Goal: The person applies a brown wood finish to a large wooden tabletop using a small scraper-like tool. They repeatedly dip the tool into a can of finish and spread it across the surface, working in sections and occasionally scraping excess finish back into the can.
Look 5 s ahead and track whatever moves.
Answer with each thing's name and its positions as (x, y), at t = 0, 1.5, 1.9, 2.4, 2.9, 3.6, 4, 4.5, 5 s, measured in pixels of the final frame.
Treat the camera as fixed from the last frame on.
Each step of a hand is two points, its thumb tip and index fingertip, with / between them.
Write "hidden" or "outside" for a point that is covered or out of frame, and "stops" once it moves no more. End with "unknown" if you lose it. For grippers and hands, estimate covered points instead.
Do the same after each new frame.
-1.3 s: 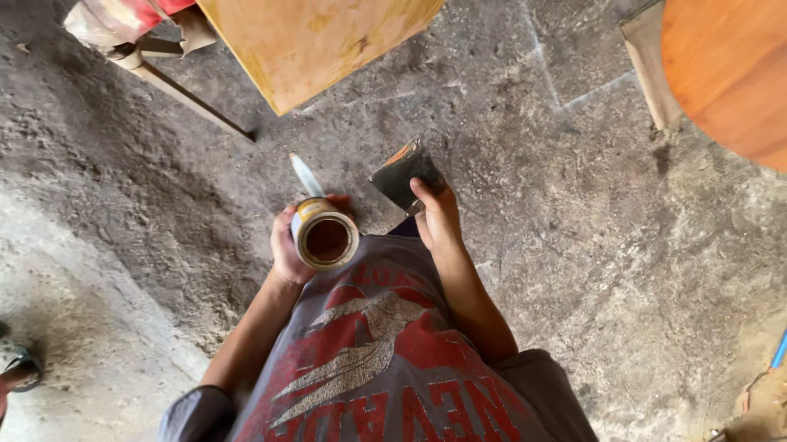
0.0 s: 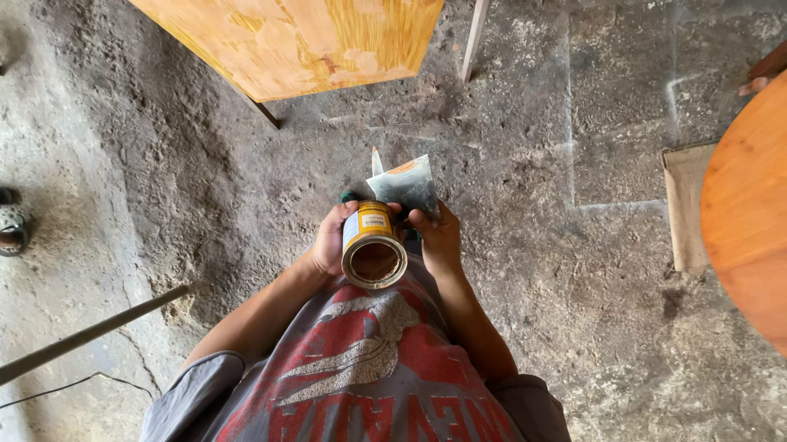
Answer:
open yellow and white tin can: (373, 247) (411, 202) (395, 211) (374, 198) (385, 223) (384, 200) (374, 197) (379, 213) (385, 224)
wide flat metal scraper: (406, 188) (459, 105) (408, 141) (383, 152) (403, 184) (387, 163) (369, 164) (384, 172) (396, 184)
narrow knife with black handle: (376, 168) hidden (435, 208) (461, 161) (392, 156) (402, 170) (392, 175) (401, 122) (418, 151)
left hand: (355, 199)/(398, 206) (376, 174)/(411, 156) (364, 180)/(399, 173) (341, 173)/(365, 173) (357, 186)/(376, 191) (352, 183)/(372, 183) (339, 185)/(365, 185) (349, 188)/(369, 189) (358, 193)/(376, 197)
right hand: (414, 210)/(411, 196) (472, 128)/(478, 131) (418, 165)/(419, 161) (450, 157)/(444, 141) (407, 149)/(391, 148) (414, 166)/(394, 164) (411, 175)/(378, 183) (410, 125)/(395, 122) (422, 151)/(406, 155)

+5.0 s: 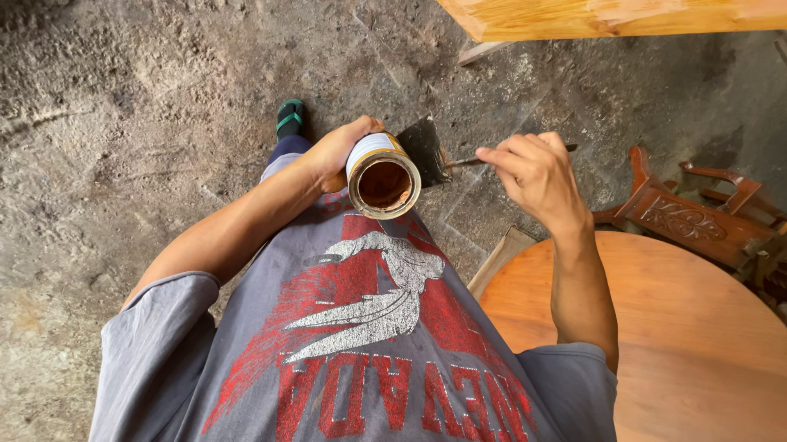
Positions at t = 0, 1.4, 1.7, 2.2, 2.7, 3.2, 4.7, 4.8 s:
open yellow and white tin can: (382, 176) (389, 177) (394, 156) (393, 140) (376, 133) (395, 152) (395, 165) (387, 162)
wide flat metal scraper: (424, 151) (436, 144) (429, 118) (405, 97) (395, 93) (424, 111) (424, 120) (421, 119)
narrow knife with black handle: (492, 158) (492, 169) (483, 153) (432, 155) (457, 173) (439, 169) (459, 125) (478, 121)
left hand: (380, 126)/(394, 144) (388, 119)/(402, 137) (380, 100)/(397, 116) (366, 92)/(383, 106) (349, 89)/(374, 105) (375, 100)/(395, 112) (382, 113)/(401, 119) (375, 107)/(396, 114)
right hand: (493, 160)/(480, 152) (497, 170)/(489, 161) (496, 160)/(496, 142) (450, 177)/(441, 154) (463, 191)/(446, 173) (458, 188)/(458, 166) (478, 146)/(483, 129) (488, 147)/(493, 130)

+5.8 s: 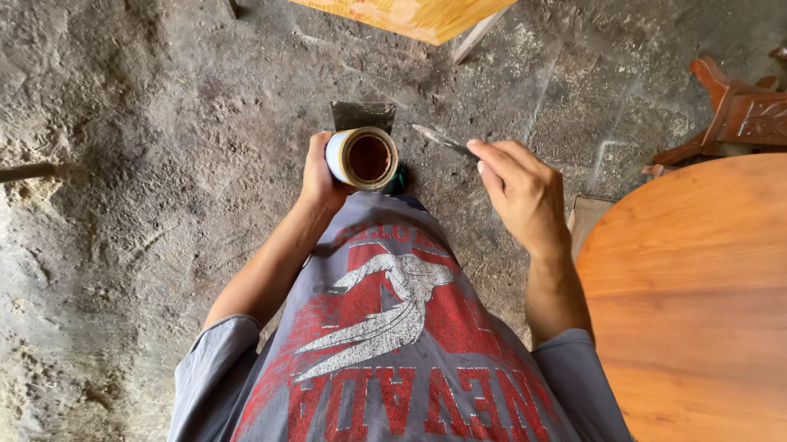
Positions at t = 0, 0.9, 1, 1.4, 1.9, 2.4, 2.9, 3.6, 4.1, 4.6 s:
open yellow and white tin can: (362, 157) (360, 158) (352, 153) (355, 152) (367, 194) (370, 198) (380, 184) (401, 170) (380, 148) (369, 126)
wide flat metal scraper: (364, 118) (361, 113) (350, 110) (361, 110) (365, 163) (369, 168) (399, 143) (413, 134) (401, 113) (393, 101)
narrow knife with black handle: (457, 147) (423, 168) (447, 163) (488, 118) (480, 5) outside (417, 115) (389, 129) (375, 117) (377, 98)
left hand: (326, 133)/(355, 134) (322, 129)/(350, 126) (315, 128)/(345, 124) (322, 128)/(349, 128) (338, 178)/(349, 174) (344, 185)/(355, 181) (370, 158)/(392, 159) (379, 147)/(403, 149) (367, 123)/(390, 129) (368, 101)/(384, 115)
right hand: (478, 163)/(473, 145) (432, 177)/(429, 160) (459, 173)/(458, 154) (495, 131)/(501, 112) (496, 20)/(491, 3) (505, 12)/outside (426, 132)/(425, 123) (413, 163)/(424, 141) (406, 137)/(407, 126) (393, 123)/(393, 106)

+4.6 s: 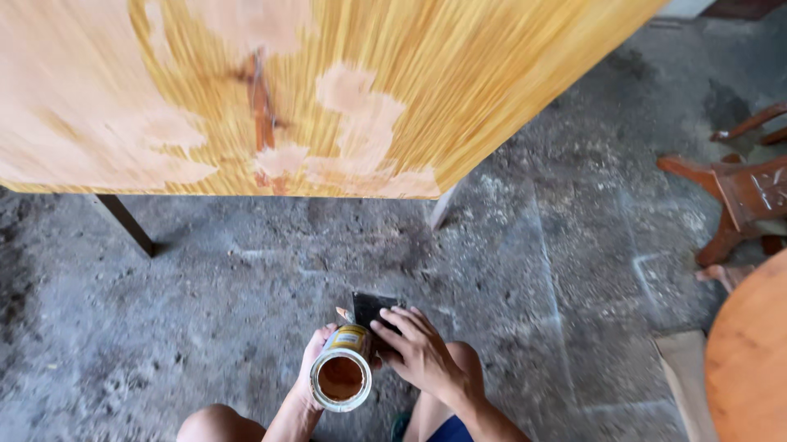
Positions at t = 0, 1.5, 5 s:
open yellow and white tin can: (343, 367) (299, 319) (303, 316)
wide flat metal scraper: (374, 312) (537, 133) hidden
left hand: (332, 324)/(365, 338) (269, 313)/(292, 304) (271, 307)/(293, 301)
right hand: (385, 352)/(377, 323) (572, 118)/(548, 102) outside

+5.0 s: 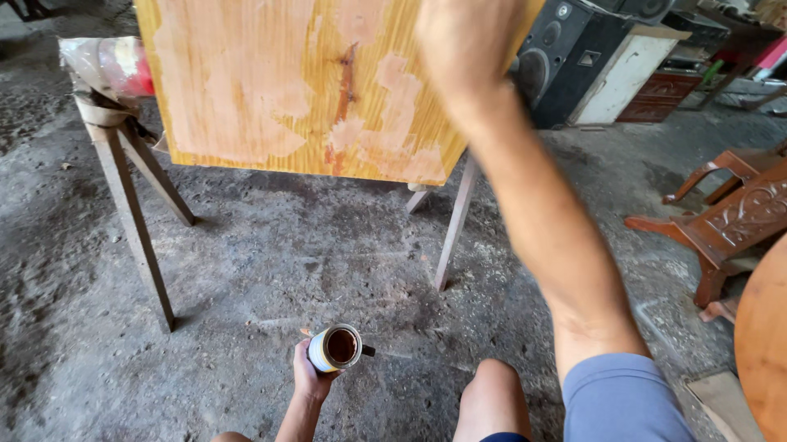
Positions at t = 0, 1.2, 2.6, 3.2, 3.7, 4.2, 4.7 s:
wide flat metal scraper: hidden (563, 25) hidden (490, 111) (446, 133) (443, 110) (463, 94)
right hand: (415, 4)/outside (592, 21)/(573, 2) (498, 79)/(475, 73) (479, 131)/(467, 123) (458, 139)/(440, 123) (438, 136)/(422, 130) (476, 103)/(455, 84)

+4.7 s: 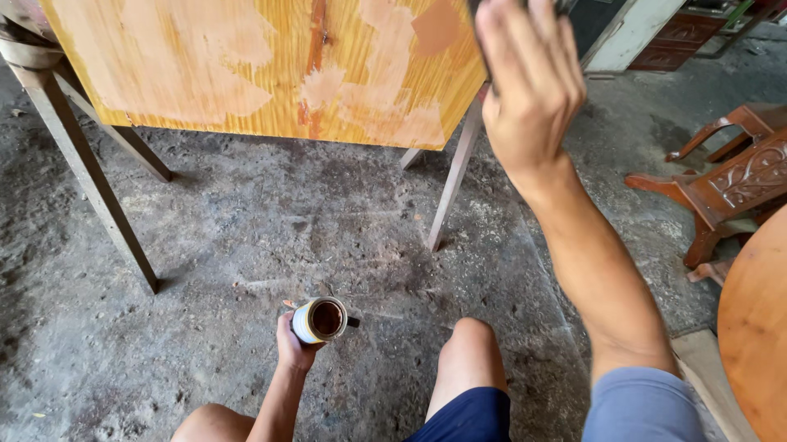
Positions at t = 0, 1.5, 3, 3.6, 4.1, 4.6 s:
wide flat metal scraper: (484, 37) (456, 86) (364, 78) (354, 122) (344, 208) (406, 242)
left hand: (290, 314)/(310, 306) (292, 317)/(315, 304) (291, 313)/(316, 300) (279, 310)/(304, 295) (275, 315)/(301, 298) (274, 315)/(299, 299)
right hand: (500, 49)/(475, 22) (462, 124)/(450, 95) (361, 89)/(326, 65) (350, 132)/(321, 107) (371, 219)/(345, 194) (410, 256)/(406, 225)

